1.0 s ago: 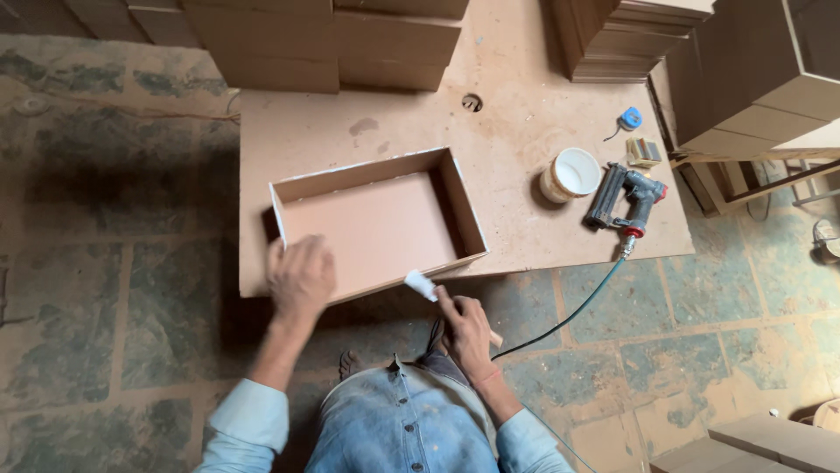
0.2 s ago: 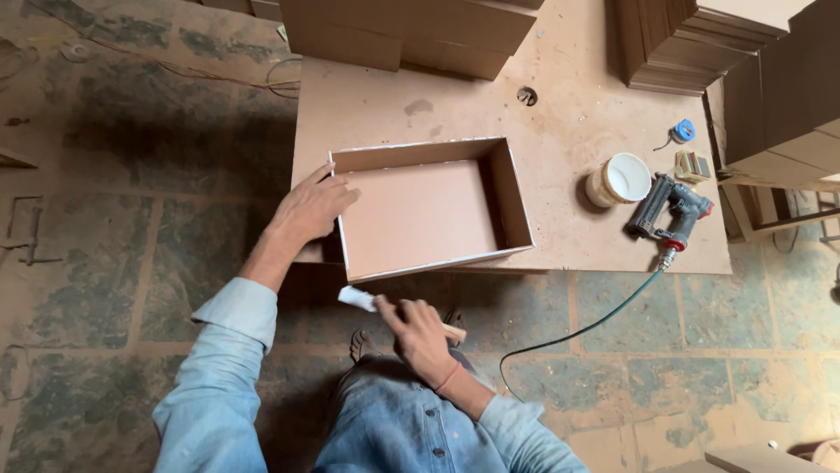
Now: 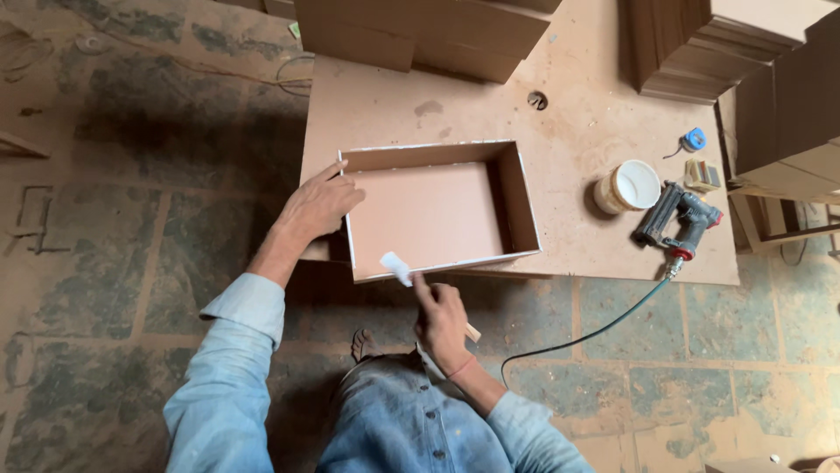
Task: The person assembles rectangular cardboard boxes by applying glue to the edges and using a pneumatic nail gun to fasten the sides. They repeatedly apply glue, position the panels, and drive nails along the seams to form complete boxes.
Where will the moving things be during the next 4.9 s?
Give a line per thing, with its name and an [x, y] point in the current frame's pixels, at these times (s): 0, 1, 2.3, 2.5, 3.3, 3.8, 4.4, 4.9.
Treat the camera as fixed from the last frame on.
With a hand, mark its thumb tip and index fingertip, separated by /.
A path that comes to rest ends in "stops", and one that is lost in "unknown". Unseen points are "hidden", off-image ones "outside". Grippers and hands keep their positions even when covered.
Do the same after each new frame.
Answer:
open rectangular brown box: [440, 210] [426, 211] [467, 175] stops
wooden-handled glue brush: [430, 297] [682, 192] stops
flat rectangular brown panel: [761, 16] [761, 16] [555, 156] [521, 149] [483, 168] [489, 165] stops
left hand: [337, 202]/[349, 204] [455, 285]/[453, 271] [548, 258]/[486, 189] [497, 264]/[445, 185] [463, 268]/[424, 203] [456, 262]/[431, 206] [452, 259]/[434, 211] [455, 262]/[437, 214]
right hand: [421, 308]/[410, 275] [704, 76]/[734, 42] [596, 263]/[627, 235] [562, 260]/[583, 231] [528, 258]/[547, 225] [537, 258]/[549, 232] [544, 257]/[549, 239] [545, 259]/[549, 240]

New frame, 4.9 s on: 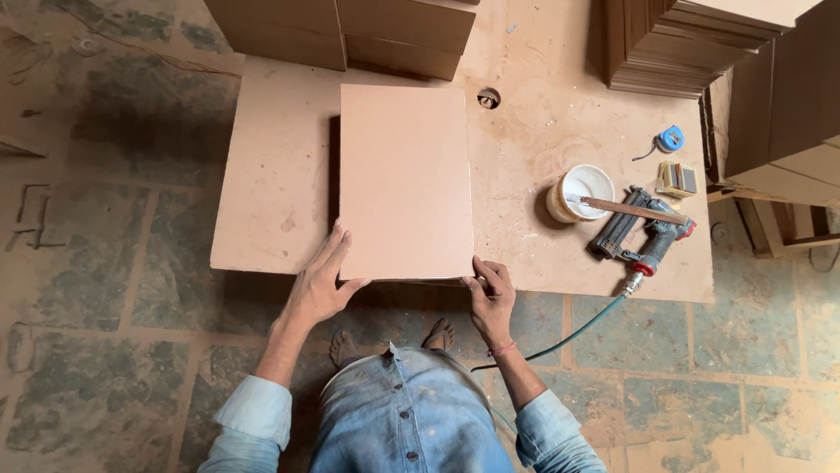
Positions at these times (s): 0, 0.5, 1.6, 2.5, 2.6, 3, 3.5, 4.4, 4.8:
gray and red pneumatic nail gun: [644, 230] [644, 230] [597, 279] [460, 305] [462, 305] [422, 306] [413, 305] [355, 307] [365, 309]
left hand: [365, 280]/[346, 232] [365, 282]/[349, 233] [363, 282]/[348, 234] [355, 279]/[340, 233] [356, 279]/[340, 233] [356, 279]/[341, 233] [354, 278]/[340, 233] [335, 287]/[349, 239] [325, 283]/[350, 237]
right hand: [469, 278]/[473, 258] [467, 277]/[473, 258] [598, 287]/[598, 286] [468, 312]/[478, 327] [470, 313]/[479, 328] [435, 321]/[443, 322] [426, 319]/[436, 327] [371, 325]/[387, 331] [382, 327]/[397, 336]

